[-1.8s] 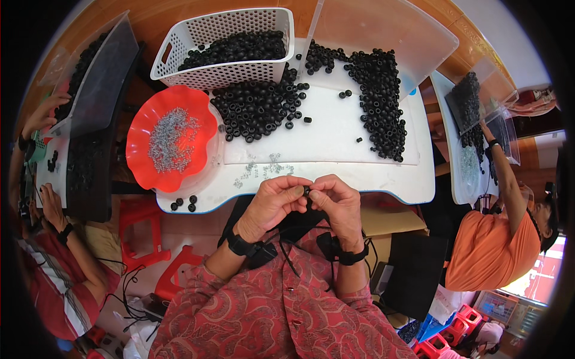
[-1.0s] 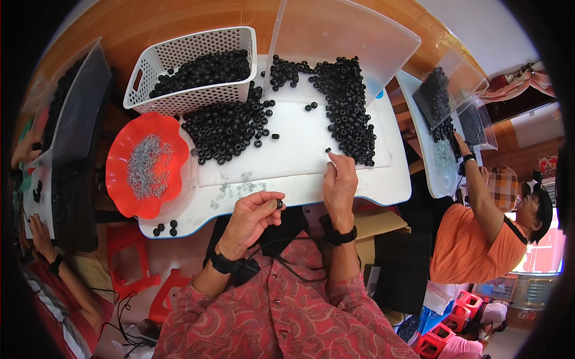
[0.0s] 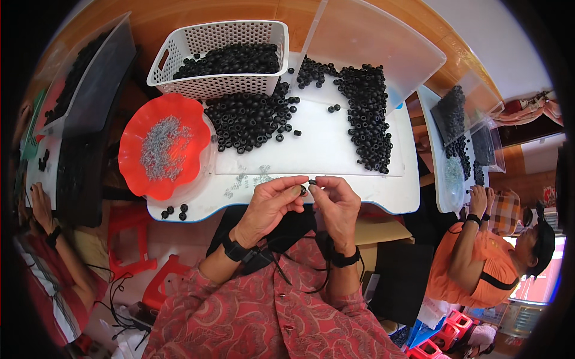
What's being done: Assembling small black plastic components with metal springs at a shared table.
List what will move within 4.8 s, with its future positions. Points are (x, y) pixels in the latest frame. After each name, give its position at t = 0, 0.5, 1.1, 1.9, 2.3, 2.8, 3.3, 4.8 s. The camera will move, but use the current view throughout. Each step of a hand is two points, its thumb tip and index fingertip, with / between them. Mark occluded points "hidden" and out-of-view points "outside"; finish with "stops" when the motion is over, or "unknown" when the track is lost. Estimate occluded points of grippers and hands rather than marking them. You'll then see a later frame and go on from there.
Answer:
black round plastic housing: (303, 190) (301, 190) (301, 191) (300, 192) (300, 192) (301, 195) (299, 197) (295, 200)
small black plastic plunger: (313, 182) (309, 188) (306, 190) (304, 193) (304, 193) (305, 195) (300, 199) (295, 201)
left hand: (295, 188)/(305, 178) (292, 188)/(304, 181) (293, 189)/(303, 181) (290, 188)/(302, 180) (291, 190)/(303, 182) (292, 193)/(300, 183) (289, 193)/(298, 189) (288, 193)/(288, 184)
right hand: (314, 187)/(317, 181) (314, 191)/(314, 184) (310, 194)/(310, 188) (310, 196)/(310, 191) (310, 196)/(310, 191) (309, 198)/(312, 192) (308, 202)/(310, 198) (296, 211)/(295, 191)

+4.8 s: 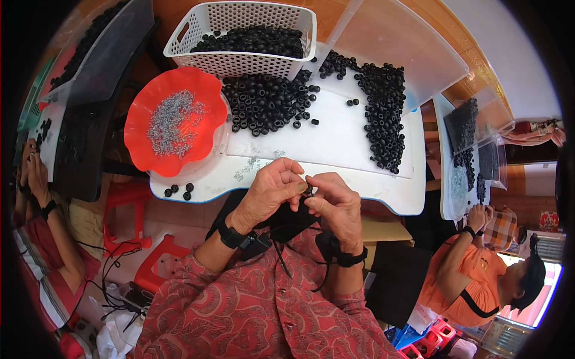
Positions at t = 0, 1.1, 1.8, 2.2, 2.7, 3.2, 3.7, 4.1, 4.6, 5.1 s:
black round plastic housing: (308, 190) (314, 191) (319, 184) (302, 165) hidden hidden hidden hidden hidden hidden
small black plastic plunger: (310, 191) (314, 191) (319, 184) hidden hidden hidden hidden hidden hidden hidden
left hand: (302, 182)/(302, 172) (314, 213)/(320, 176) (312, 200)/(317, 170) (299, 157)/(304, 154) (279, 37)/(283, 48) (276, 158)/(275, 153) (272, 180)/(270, 174) (280, 180)/(279, 173) (286, 176)/(287, 176) (294, 180)/(293, 182)
right hand: (308, 201)/(310, 180) (310, 199)/(316, 184) (315, 193)/(323, 175) (312, 193)/(319, 177) (317, 194)/(319, 186) (311, 184)/(312, 180) (295, 176)/(298, 176) (299, 178)/(302, 178) (302, 187)/(304, 178) (303, 187)/(306, 184)

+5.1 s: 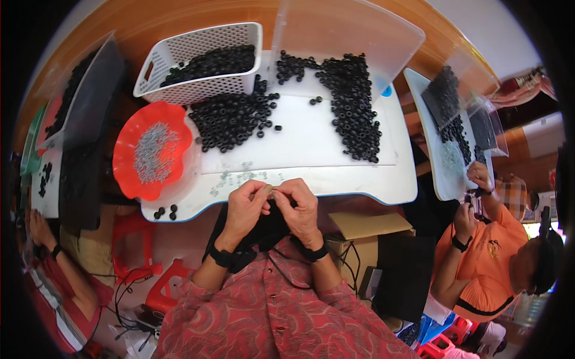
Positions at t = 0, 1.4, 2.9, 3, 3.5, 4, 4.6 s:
black round plastic housing: hidden (306, 139) hidden hidden (292, 149) (287, 173) (284, 178)
small metal spring: (272, 190) hidden hidden hidden hidden (298, 175) (286, 178)
left hand: (269, 187)/(270, 189) (310, 164)/(308, 156) (294, 112)/(296, 109) (296, 114)/(296, 111) (284, 147)/(291, 141) (279, 173)/(288, 163) (276, 179)/(284, 169)
right hand: (278, 192)/(279, 190) (339, 164)/(340, 159) (335, 167)/(338, 164) (336, 167)/(339, 163) (335, 167)/(338, 164) (302, 180)/(303, 174) (291, 185)/(292, 177)

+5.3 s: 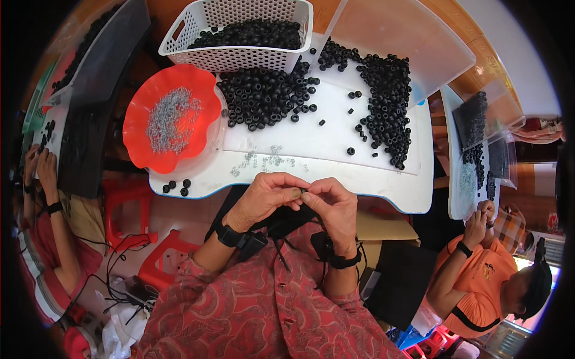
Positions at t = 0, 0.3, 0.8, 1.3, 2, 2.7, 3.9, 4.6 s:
black round plastic housing: (302, 192) (306, 190) (304, 186) (300, 184) (305, 175) (312, 181) (321, 177) (328, 181)
small black plastic plunger: (322, 122) (322, 122) (322, 122) (320, 137) (318, 161) (318, 175) (331, 176) (338, 181)
small metal spring: (311, 178) (309, 181) (306, 186) (301, 184) hidden hidden hidden hidden
left hand: (296, 191)/(305, 184) (298, 188)/(308, 182) (297, 184)/(307, 177) (292, 184)/(302, 176) (299, 173)/(309, 160) (303, 180)/(315, 170) (313, 176)/(324, 170) (320, 179)/(329, 172)
right hand: (305, 196)/(311, 191) (312, 192)/(314, 190) (318, 180)/(319, 180) (325, 128)/(324, 119) (317, 166)/(319, 158) (321, 177)/(321, 167) (332, 182)/(332, 174) (337, 185)/(338, 177)

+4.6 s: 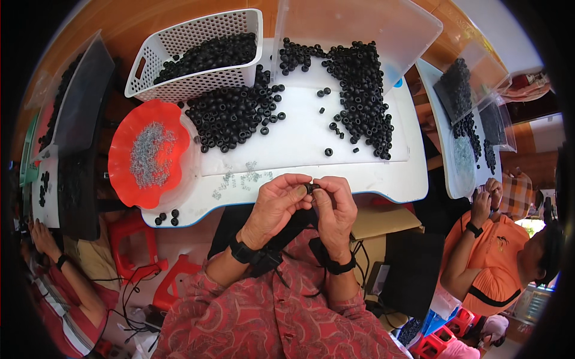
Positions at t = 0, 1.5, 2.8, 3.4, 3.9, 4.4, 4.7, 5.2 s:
black round plastic housing: (309, 188) (296, 191) (290, 194) (286, 200) (283, 201) (288, 197) (285, 200) (286, 194)
small black plastic plunger: (315, 187) (299, 192) (288, 198) (283, 203) (279, 203) (283, 199) (280, 201) (280, 195)
left hand: (300, 187)/(308, 177) (288, 189)/(295, 180) (282, 192)/(291, 185) (279, 194)/(289, 188) (275, 195)/(284, 181) (283, 212)/(286, 176) (285, 217)/(289, 182) (286, 211)/(286, 176)
right hand: (319, 190)/(317, 181) (306, 194)/(304, 188) (297, 203)/(297, 193) (287, 207)/(292, 195) (282, 212)/(279, 191) (286, 208)/(289, 188) (287, 207)/(288, 189) (286, 202)/(287, 181)

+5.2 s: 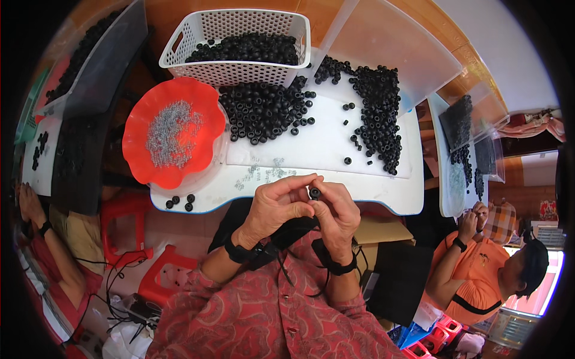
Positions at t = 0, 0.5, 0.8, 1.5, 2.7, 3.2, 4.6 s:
black round plastic housing: (347, 161) (347, 161) (347, 161) (347, 161) hidden (288, 189) (297, 195)
small metal spring: hidden hidden hidden hidden hidden (312, 183) (299, 194)
left hand: (313, 209)/(315, 177) (305, 188)/(310, 179) (287, 124)/(291, 121) (283, 144)/(286, 140) (296, 193)/(302, 184) (281, 187)/(290, 181) (292, 191)/(301, 185)
right hand: (313, 201)/(318, 181) (309, 197)/(315, 177) (314, 196)/(318, 182) (347, 184)/(349, 177) (305, 200)/(306, 187) (316, 185)/(318, 178) (307, 196)/(308, 194)

